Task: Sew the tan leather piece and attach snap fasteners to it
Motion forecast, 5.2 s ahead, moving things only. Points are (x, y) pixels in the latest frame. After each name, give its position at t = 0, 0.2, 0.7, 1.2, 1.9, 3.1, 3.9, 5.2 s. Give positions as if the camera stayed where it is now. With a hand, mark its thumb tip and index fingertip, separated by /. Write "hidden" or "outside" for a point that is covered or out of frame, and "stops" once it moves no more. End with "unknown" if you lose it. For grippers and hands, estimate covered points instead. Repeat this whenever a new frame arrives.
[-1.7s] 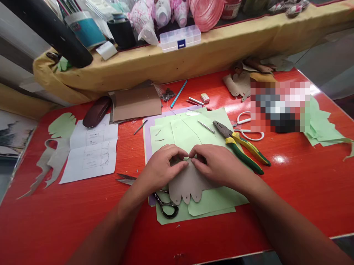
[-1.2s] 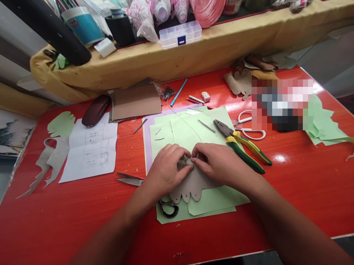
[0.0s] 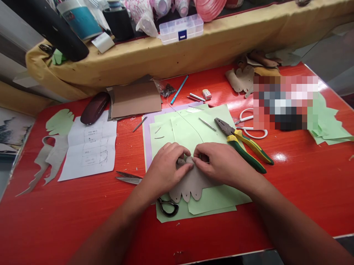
left hand: (189, 162)/(190, 157) (186, 157)/(190, 158) (186, 158)/(188, 158) (184, 157)/(189, 159) (186, 157)/(188, 159) stops

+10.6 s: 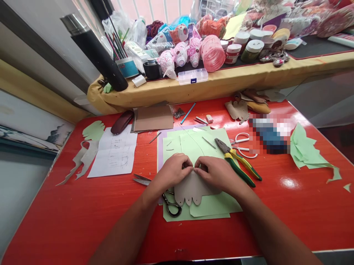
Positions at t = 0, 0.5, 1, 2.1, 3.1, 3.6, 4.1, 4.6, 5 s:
tan scalloped leather piece: (192, 187) (192, 188) (193, 186) (192, 187) (194, 187) (194, 187) (199, 186) stops
metal snap setter rod: (155, 138) (155, 138) (159, 134) (185, 168) (189, 169) hidden hidden hidden hidden
left hand: (191, 167)/(191, 169) (191, 168)/(191, 169) (164, 144)/(166, 144) (186, 167)/(188, 168) (189, 167)/(192, 171) (194, 167)/(197, 172) (191, 165)/(194, 171) stops
right hand: (196, 169)/(198, 170) (196, 169)/(199, 170) (196, 169)/(198, 170) (196, 169)/(198, 170) (196, 169)/(198, 170) (197, 168)/(199, 169) (203, 157)/(202, 159) (232, 169)/(234, 155) (234, 167)/(236, 152)

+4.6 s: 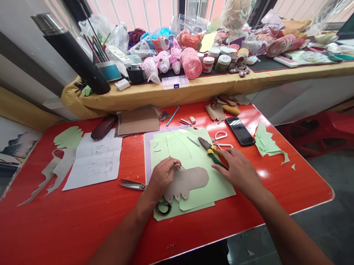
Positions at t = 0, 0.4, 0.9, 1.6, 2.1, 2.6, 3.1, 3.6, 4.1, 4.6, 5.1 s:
tan scalloped leather piece: (186, 180) (186, 182) (185, 182) (180, 188) (181, 186) stops
green and yellow pliers: (212, 149) (212, 149) (240, 144) (186, 178) (189, 172) (188, 171) (189, 171) (191, 172) (187, 177) (193, 175) (193, 175)
left hand: (177, 163)/(180, 169) (178, 164)/(181, 168) (179, 165)/(182, 170) (178, 166)/(183, 171) (182, 165)/(188, 167) (181, 165)/(186, 168) (180, 165)/(186, 168) (183, 165)/(186, 167) (182, 165)/(185, 170) stops
right hand: (214, 162)/(215, 150) (216, 161)/(216, 148) (252, 158)/(229, 149) (189, 189)/(181, 168) (189, 184)/(186, 164) (189, 185)/(184, 164) (190, 185)/(185, 164) (191, 185)/(186, 164) (193, 187)/(185, 166) (193, 189)/(190, 166) (195, 189)/(189, 165)

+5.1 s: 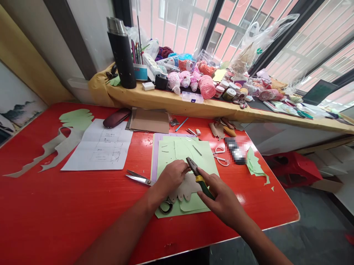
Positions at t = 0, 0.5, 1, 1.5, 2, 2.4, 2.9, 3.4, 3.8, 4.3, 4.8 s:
green and yellow pliers: (200, 177) (198, 174) (203, 174) (200, 174) (228, 158) (209, 172) (198, 175) (233, 156) (206, 172) (198, 175) (204, 177)
right hand: (201, 189)/(198, 167) (200, 186)/(195, 164) (201, 185)/(197, 164) (201, 187)/(197, 165) (215, 173)/(218, 149) (210, 183)/(208, 162) (201, 187)/(195, 165) (219, 171)/(225, 144) (208, 185)/(205, 164) (202, 187)/(196, 165) (207, 185)/(203, 164)

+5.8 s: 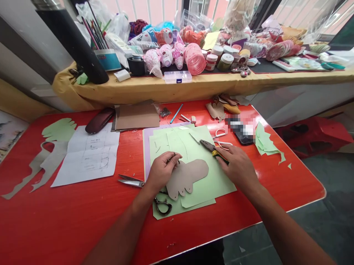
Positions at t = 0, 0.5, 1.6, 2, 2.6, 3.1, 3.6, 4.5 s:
tan scalloped leather piece: (186, 177) (179, 181) (179, 180) (181, 178) (185, 189) stops
left hand: (179, 156)/(182, 160) (178, 154)/(181, 156) (174, 157)/(175, 154) (178, 166)/(178, 167) (179, 164)/(178, 166) (180, 162)/(178, 166) (141, 141)/(138, 150) (170, 178)/(165, 178)
right hand: (218, 156)/(214, 148) (182, 162)/(182, 162) (183, 162)/(184, 163) (184, 163)/(185, 165) (185, 159)/(185, 163) stops

